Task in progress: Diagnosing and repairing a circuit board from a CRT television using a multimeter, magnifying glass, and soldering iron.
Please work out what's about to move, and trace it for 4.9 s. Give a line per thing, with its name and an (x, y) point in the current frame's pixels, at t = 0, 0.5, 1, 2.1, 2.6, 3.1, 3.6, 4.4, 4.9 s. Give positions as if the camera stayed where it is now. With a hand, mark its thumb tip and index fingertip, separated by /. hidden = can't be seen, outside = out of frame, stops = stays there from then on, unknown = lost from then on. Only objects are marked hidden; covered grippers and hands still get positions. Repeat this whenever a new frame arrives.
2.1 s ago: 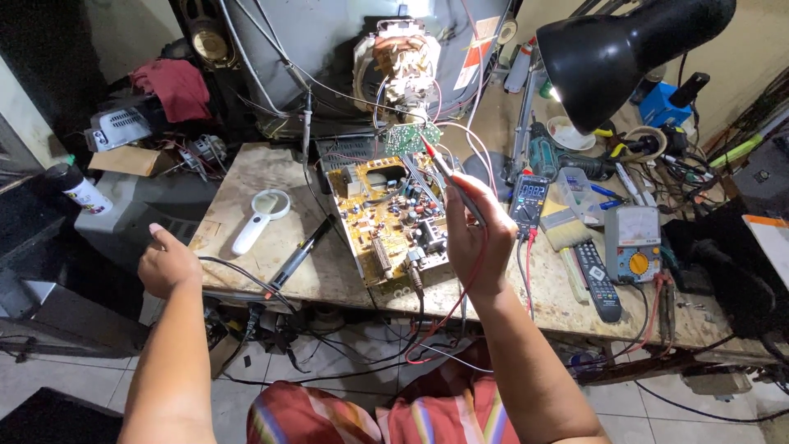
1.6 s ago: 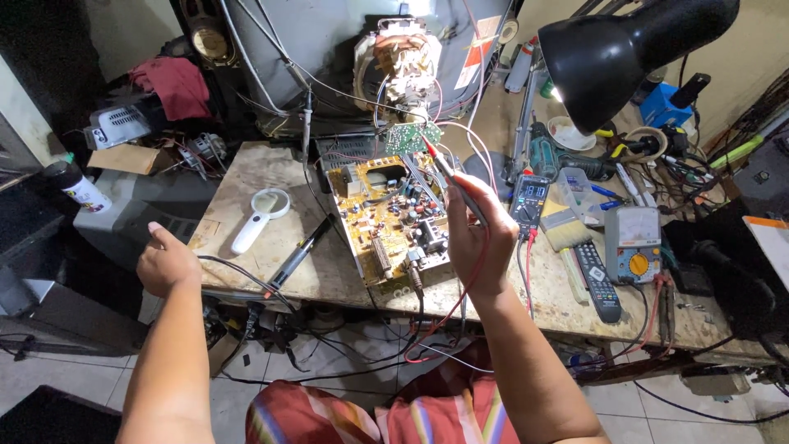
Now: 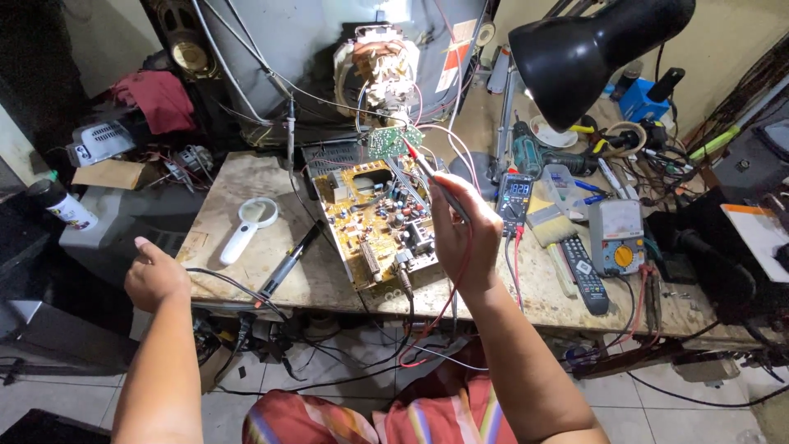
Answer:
red and grey multimeter probe: (432, 176) (431, 174) (544, 265) (524, 250) (526, 254) (539, 282) (558, 279) (537, 297) hidden
large yellow TV circuit board: (381, 221) (381, 221) (381, 221) (409, 216) stops
black power plug with cord: (245, 329) (245, 329) (245, 329) (245, 329) (245, 329) (245, 329) (240, 336) (181, 402) (291, 333)
left hand: (135, 241)/(157, 264) (132, 241)/(157, 261) (134, 247)/(144, 262) (371, 291)/(326, 258) (383, 283)/(341, 250) (347, 300)/(316, 281) (249, 329)/(239, 331) (189, 413)/(185, 415) (299, 341)/(286, 333)
right hand: (434, 193)/(437, 177) (434, 192)/(436, 176) (531, 279)/(531, 261) (497, 264)/(510, 261) (502, 257)/(518, 255) (518, 274)/(535, 272) (533, 286)/(541, 277) (544, 296)/(547, 279) (412, 185)/(427, 146)

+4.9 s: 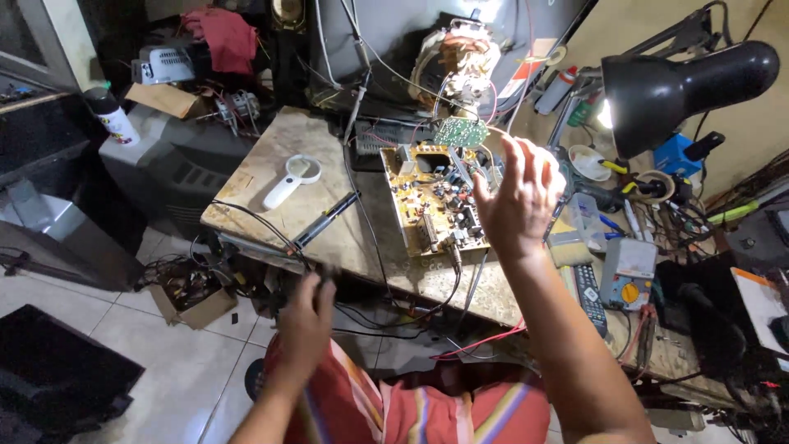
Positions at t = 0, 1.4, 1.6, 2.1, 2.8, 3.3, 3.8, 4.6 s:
small green CRT neck board: (461, 132) (463, 140) (463, 139) (488, 137) (478, 128) (474, 130) (463, 138) (465, 141)
black power plug with cord: (319, 281) (338, 323) (338, 320) (332, 323) (318, 326) (314, 321) (318, 323) (321, 322)
left hand: (329, 289)/(317, 279) (338, 333)/(332, 323) (337, 331)/(331, 321) (326, 336)/(319, 328) (314, 335)/(307, 333) (315, 335)/(308, 326) (318, 332)/(312, 320) (323, 332)/(312, 322)
right hand: (474, 172)/(503, 141) (459, 146)/(466, 122) (463, 144)/(470, 124) (475, 150)/(492, 116) (472, 134)/(484, 110) (466, 141)/(490, 109) (461, 145)/(475, 124) (462, 149)/(474, 127)

